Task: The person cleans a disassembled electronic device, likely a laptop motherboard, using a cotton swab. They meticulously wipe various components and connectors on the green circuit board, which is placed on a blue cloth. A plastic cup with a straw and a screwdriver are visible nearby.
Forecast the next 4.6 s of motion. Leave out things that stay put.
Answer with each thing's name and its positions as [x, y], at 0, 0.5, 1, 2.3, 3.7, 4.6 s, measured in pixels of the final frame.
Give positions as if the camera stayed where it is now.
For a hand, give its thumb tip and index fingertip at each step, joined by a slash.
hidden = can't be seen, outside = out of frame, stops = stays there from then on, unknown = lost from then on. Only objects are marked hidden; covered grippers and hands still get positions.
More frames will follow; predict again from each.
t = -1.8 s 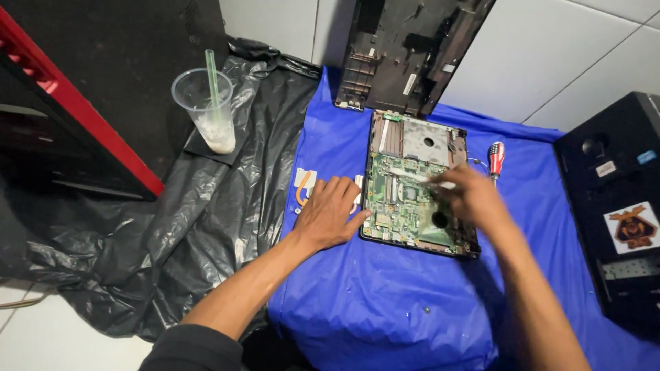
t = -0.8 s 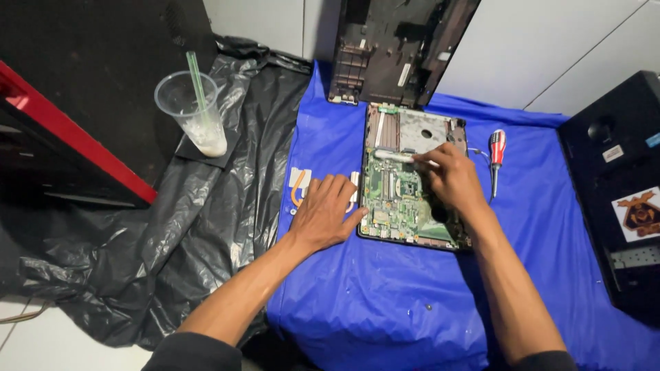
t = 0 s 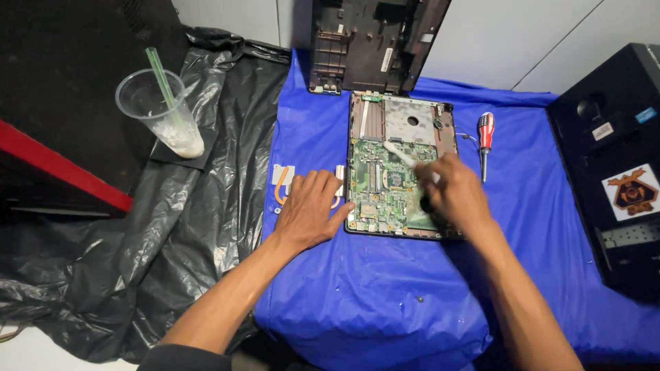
white and pink toothbrush: [411, 163] [405, 195] [383, 202] [405, 228] [424, 216] [418, 208]
right hand: [425, 187]/[421, 177] [408, 224]/[409, 213] [384, 243]/[381, 227] [415, 266]/[412, 236] [450, 245]/[438, 235] [437, 218]/[431, 211]

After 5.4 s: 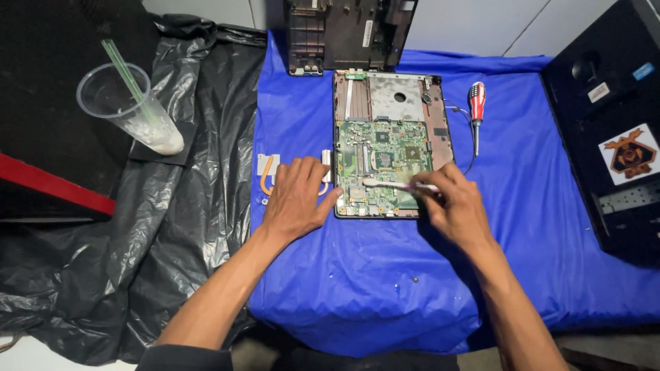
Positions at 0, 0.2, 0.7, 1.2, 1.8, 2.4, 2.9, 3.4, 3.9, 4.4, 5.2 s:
white and pink toothbrush: [399, 185] [411, 183] [385, 214] [381, 223] [384, 234] [417, 216] [435, 211] [428, 163] [426, 130] [430, 124] [450, 135]
right hand: [418, 194]/[411, 182] [430, 193]/[424, 187] [386, 244]/[389, 228] [378, 257]/[382, 236] [376, 271]/[382, 252] [455, 248]/[428, 222] [464, 229]/[444, 213] [441, 164]/[441, 158] [438, 133]/[440, 129] [450, 132]/[444, 124] [469, 137]/[464, 131]

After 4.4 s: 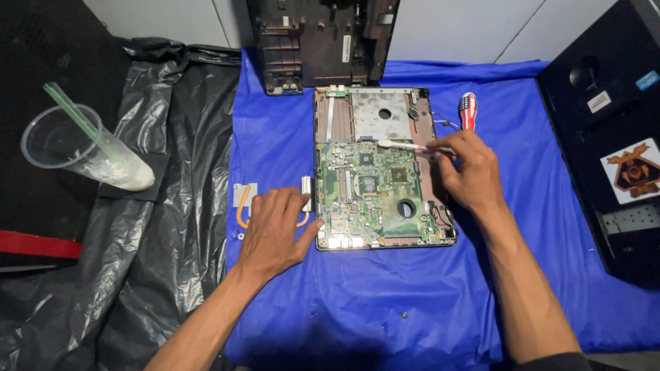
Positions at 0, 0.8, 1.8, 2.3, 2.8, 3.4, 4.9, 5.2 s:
white and pink toothbrush: [415, 147] [438, 157] [459, 162] [447, 164] [430, 154] [428, 153] [408, 163] [403, 167]
right hand: [436, 155]/[429, 148] [458, 158]/[451, 153] [475, 163]/[471, 156] [469, 161]/[464, 155] [451, 156]/[446, 151] [448, 155]/[443, 150] [430, 167]/[424, 162] [430, 166]/[418, 161]

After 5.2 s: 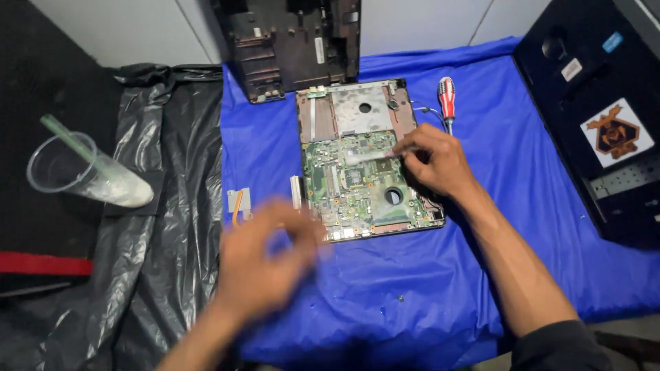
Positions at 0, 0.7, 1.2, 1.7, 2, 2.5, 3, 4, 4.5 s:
white and pink toothbrush: [383, 155] [357, 146] [371, 138] [360, 141] [365, 142] [373, 154] [372, 172] [350, 160] [356, 150]
left hand: [315, 239]/[323, 244] [294, 178]/[293, 178] [294, 178]/[291, 182] stops
right hand: [408, 151]/[395, 147] [387, 156]/[372, 148] [394, 144]/[381, 138] [386, 143]/[374, 138] [390, 146]/[380, 140] [397, 153]/[389, 149] [391, 165]/[383, 163] [376, 164]/[363, 159] [382, 154]/[368, 150]

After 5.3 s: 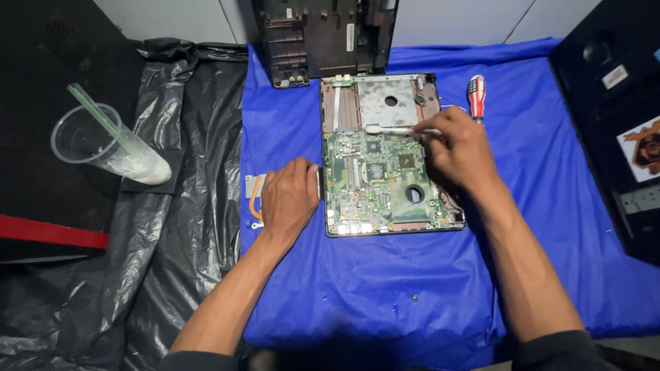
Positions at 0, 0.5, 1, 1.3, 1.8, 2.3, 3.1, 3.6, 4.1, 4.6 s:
white and pink toothbrush: [403, 130] [430, 138] [451, 141] [443, 131] [442, 134] [449, 144] [467, 148] [452, 134] [429, 135] [419, 135]
right hand: [427, 141]/[413, 136] [455, 142]/[444, 135] [471, 141]/[461, 134] [468, 139]/[457, 131] [465, 140]/[454, 133] [471, 139]/[464, 135] [483, 146]/[478, 139] [469, 139]/[466, 134] [451, 137]/[446, 133] [440, 139]/[432, 134]

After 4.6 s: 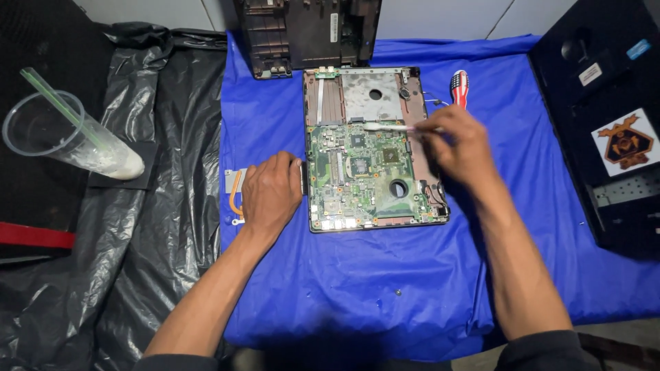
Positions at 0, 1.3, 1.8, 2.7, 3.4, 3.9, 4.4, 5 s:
white and pink toothbrush: [403, 128] [364, 133] [371, 139] [362, 148] [365, 147] [350, 150] [374, 139] [361, 137]
right hand: [423, 133]/[416, 128] [403, 141]/[380, 132] [405, 145]/[387, 137] [396, 149]/[378, 148] [398, 151]/[377, 143] [390, 152]/[364, 147] [414, 143]/[385, 138] [399, 146]/[372, 138]

